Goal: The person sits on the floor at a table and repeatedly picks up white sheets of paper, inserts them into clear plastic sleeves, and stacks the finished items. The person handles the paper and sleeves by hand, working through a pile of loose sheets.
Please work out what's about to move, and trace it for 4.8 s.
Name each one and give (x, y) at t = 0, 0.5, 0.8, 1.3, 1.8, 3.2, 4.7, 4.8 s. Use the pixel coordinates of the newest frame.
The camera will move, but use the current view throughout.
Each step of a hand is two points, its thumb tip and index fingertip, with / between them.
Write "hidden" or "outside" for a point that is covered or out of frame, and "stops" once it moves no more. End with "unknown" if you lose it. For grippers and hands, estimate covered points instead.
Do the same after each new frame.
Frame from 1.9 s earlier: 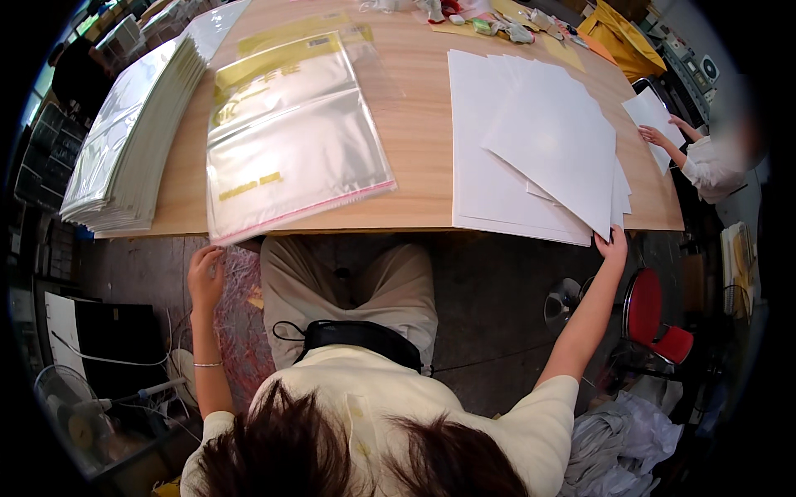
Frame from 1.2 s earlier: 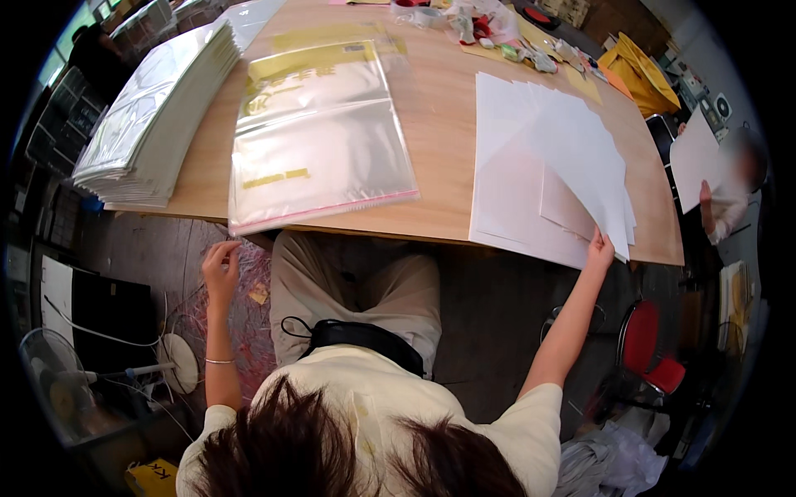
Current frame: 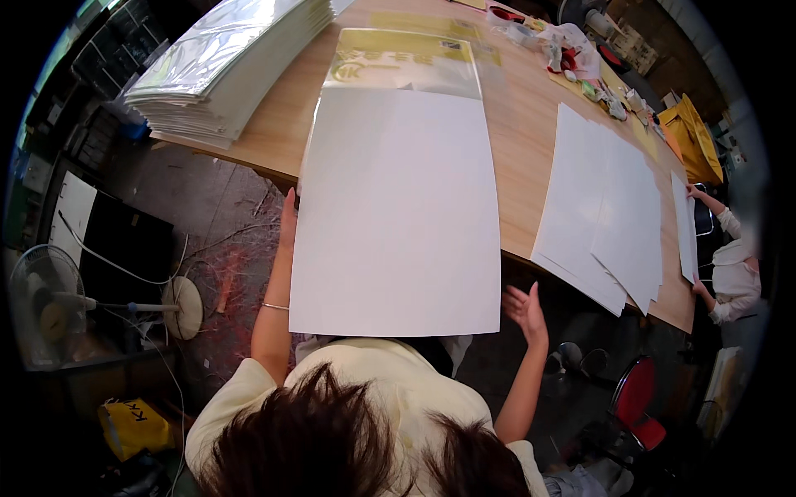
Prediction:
white paper sheet: (398, 205) (401, 209) (400, 214) (401, 217) (446, 179) (501, 262) (471, 257) (466, 254)
clear plastic sleeve with yellow print: (400, 68) (400, 68) (400, 68) (400, 68) (400, 68) (391, 111) (408, 103) (406, 105)
left hand: (299, 189)/(331, 184) (302, 198)/(326, 197) (293, 233)/(319, 235) (314, 245)/(327, 250) (434, 225)/(424, 224) (355, 171)/(364, 160) (355, 95)/(365, 97) (361, 97)/(366, 98)
right hand: (536, 283)/(508, 287) (491, 270)/(480, 266) (483, 286)/(478, 273) (491, 281)/(486, 264) (422, 304)/(472, 235) (559, 365)/(561, 350) (521, 371)/(526, 367) (515, 371)/(524, 369)

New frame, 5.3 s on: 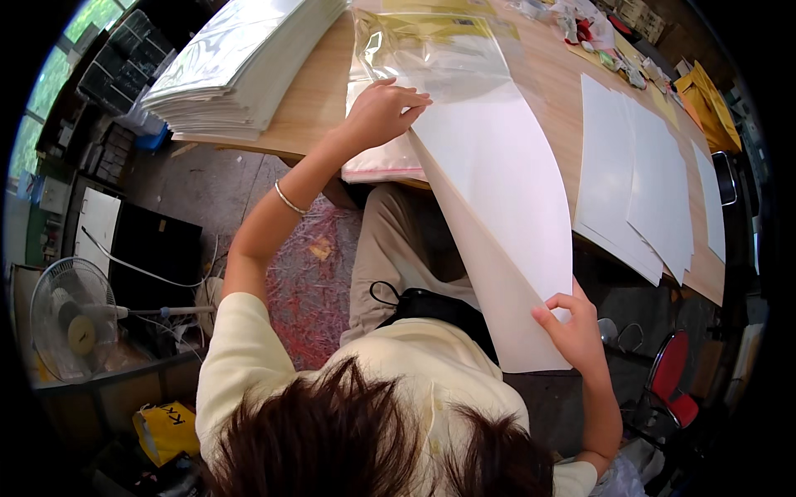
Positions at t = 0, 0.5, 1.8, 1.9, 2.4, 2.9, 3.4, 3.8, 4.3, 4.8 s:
white paper sheet: (500, 211) (497, 188) (438, 204) (437, 207) (446, 198) (433, 198) (438, 188) (441, 170) (441, 105) (438, 96)
clear plastic sleeve with yellow print: (433, 75) (442, 68) (430, 96) (429, 97) (442, 105) (439, 143) (441, 149) (432, 131) (437, 97) (435, 93)
left hand: (418, 106)/(426, 102) (367, 70)/(361, 55) (347, 156)/(390, 150) (343, 160)/(387, 153) (335, 175)/(376, 167) (338, 190)/(379, 182) (338, 197)/(379, 191) (356, 213)/(399, 205) (385, 210)/(434, 204) (410, 195)/(423, 197)
right hand: (539, 313)/(548, 314) (529, 267)/(540, 274) (556, 283)/(563, 247) (555, 289)/(563, 251) (559, 296)/(582, 261) (537, 324)/(528, 307) (542, 308)/(538, 296) (509, 306)/(477, 306) (504, 223)/(473, 215) (440, 187)/(439, 170)

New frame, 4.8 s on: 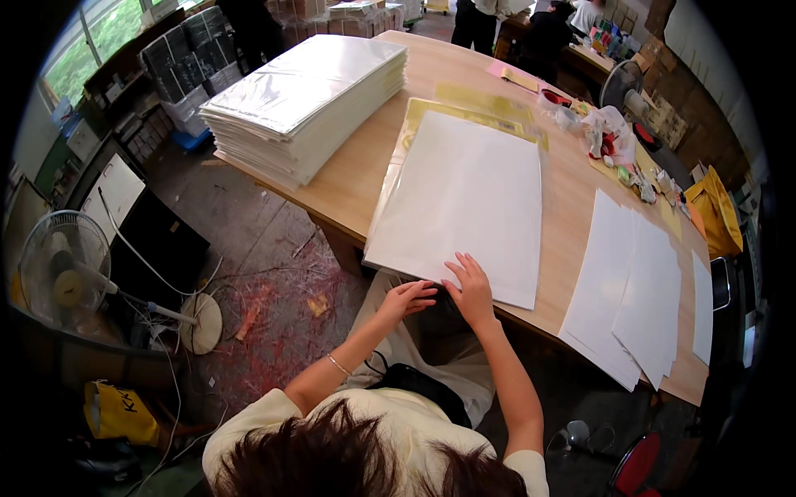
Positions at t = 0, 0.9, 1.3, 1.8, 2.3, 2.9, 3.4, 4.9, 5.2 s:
left hand: (419, 282)/(430, 285) (422, 288)/(428, 288) (354, 264)/(375, 269) (358, 260)/(380, 270) (365, 263)/(373, 269) (358, 254)/(363, 261) (373, 275)/(385, 240) (362, 242)/(357, 241) (364, 242)/(361, 240)
right hand: (447, 281)/(450, 265) (443, 266)/(450, 246) (375, 274)/(376, 265) (379, 270)/(384, 265) (378, 277)/(379, 274) (507, 418)/(509, 419) (513, 379)/(513, 374) (526, 289)/(528, 288) (526, 285)/(532, 280)

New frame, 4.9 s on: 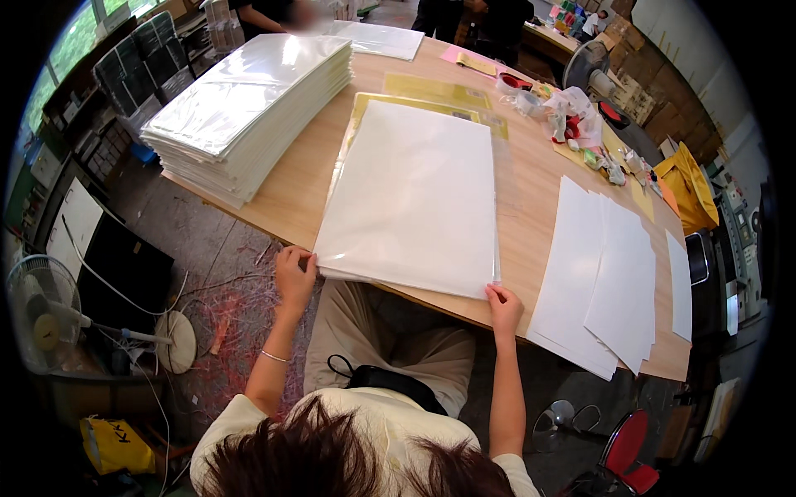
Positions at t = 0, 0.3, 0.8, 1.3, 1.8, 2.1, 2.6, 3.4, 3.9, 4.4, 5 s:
white paper sheet: (417, 193) (417, 191) (416, 189) (412, 192) (413, 192) (415, 191) (410, 224) (384, 256) (374, 264) (356, 264) (227, 228)
clear plastic sleeve with yellow print: (417, 193) (417, 191) (416, 189) (412, 192) (413, 192) (415, 191) (410, 224) (384, 256) (374, 264) (356, 264) (227, 228)
left hand: (312, 257)/(307, 256) (314, 256)/(310, 255) (328, 256)/(323, 240) (416, 298)/(413, 266) (350, 267)/(331, 237) (415, 293)/(416, 261) (301, 292)/(295, 260) (348, 334)/(335, 310) (332, 338)/(321, 309) (291, 345)/(291, 310) (162, 271)/(155, 237)
right hand: (490, 289)/(491, 288) (489, 286)/(496, 280) (499, 275)/(520, 261) (424, 299)/(439, 273) (459, 291)/(478, 269) (417, 284)/(424, 259) (470, 334)/(457, 313) (452, 372)/(456, 349) (470, 361)/(473, 341) stops

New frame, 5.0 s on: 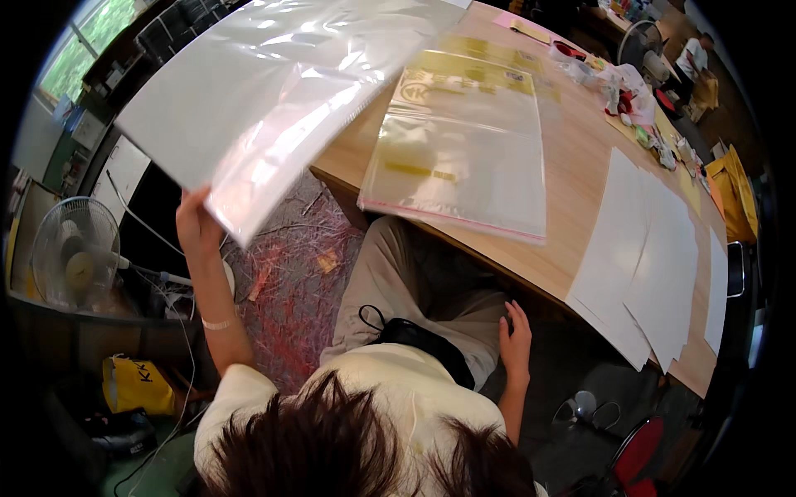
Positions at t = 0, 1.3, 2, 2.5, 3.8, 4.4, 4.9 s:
white paper sheet: (274, 93) (250, 192) (226, 143) (266, 204) stops
clear plastic sleeve with yellow print: (274, 93) (250, 192) (226, 143) (266, 204) stops
white paper sheet: (663, 273) (663, 273) (663, 273) (663, 273) (672, 271) (688, 291) (561, 326)
clear plastic sleeve with yellow print: (460, 143) (460, 143) (460, 143) (460, 143) (466, 140) (459, 142) (475, 123)
left hand: (205, 190)/(202, 161) (294, 78)/(280, 66) (299, 84)/(273, 68) (262, 86)/(254, 67) (417, 189)/(432, 172) (424, 183)/(423, 180) (500, 169)/(501, 162)
right hand: (505, 319)/(508, 304) (494, 360)/(497, 350) (501, 356)/(502, 345) (645, 370)/(648, 373) (672, 331)/(670, 328) (666, 354)/(669, 340) (561, 457)/(545, 439)

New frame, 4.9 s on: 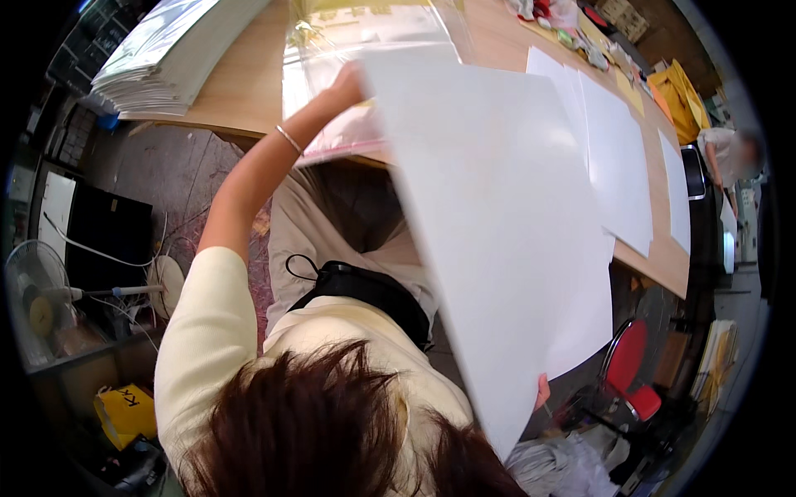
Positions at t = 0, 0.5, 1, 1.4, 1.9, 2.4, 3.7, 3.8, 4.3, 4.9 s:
white paper sheet: (498, 224) (392, 285) (422, 251) (416, 251) (407, 261) (414, 264) (397, 174) (389, 147) (390, 110) (374, 87)
clear plastic sleeve with yellow print: (367, 43) (391, 72) (374, 67) (375, 74) (375, 80) (377, 73) (379, 61) (377, 66) (378, 75) (373, 70)
left hand: (393, 75)/(394, 69) (360, 77)/(361, 73) (303, 118)/(310, 108) (303, 121)/(304, 118) (299, 122)/(301, 115) (302, 131)/(307, 122) (346, 122)/(363, 113) (340, 127)/(358, 118) (335, 133)/(354, 121) (337, 122)/(356, 109)
right hand: (544, 373)/(521, 356) (499, 387)/(487, 373) (512, 362)/(497, 344) (507, 362)/(500, 344) (497, 368)/(491, 354) (489, 368)/(486, 351) (466, 273)/(477, 252) (450, 239)/(462, 221) (421, 244)/(428, 232) (407, 166)/(413, 137)

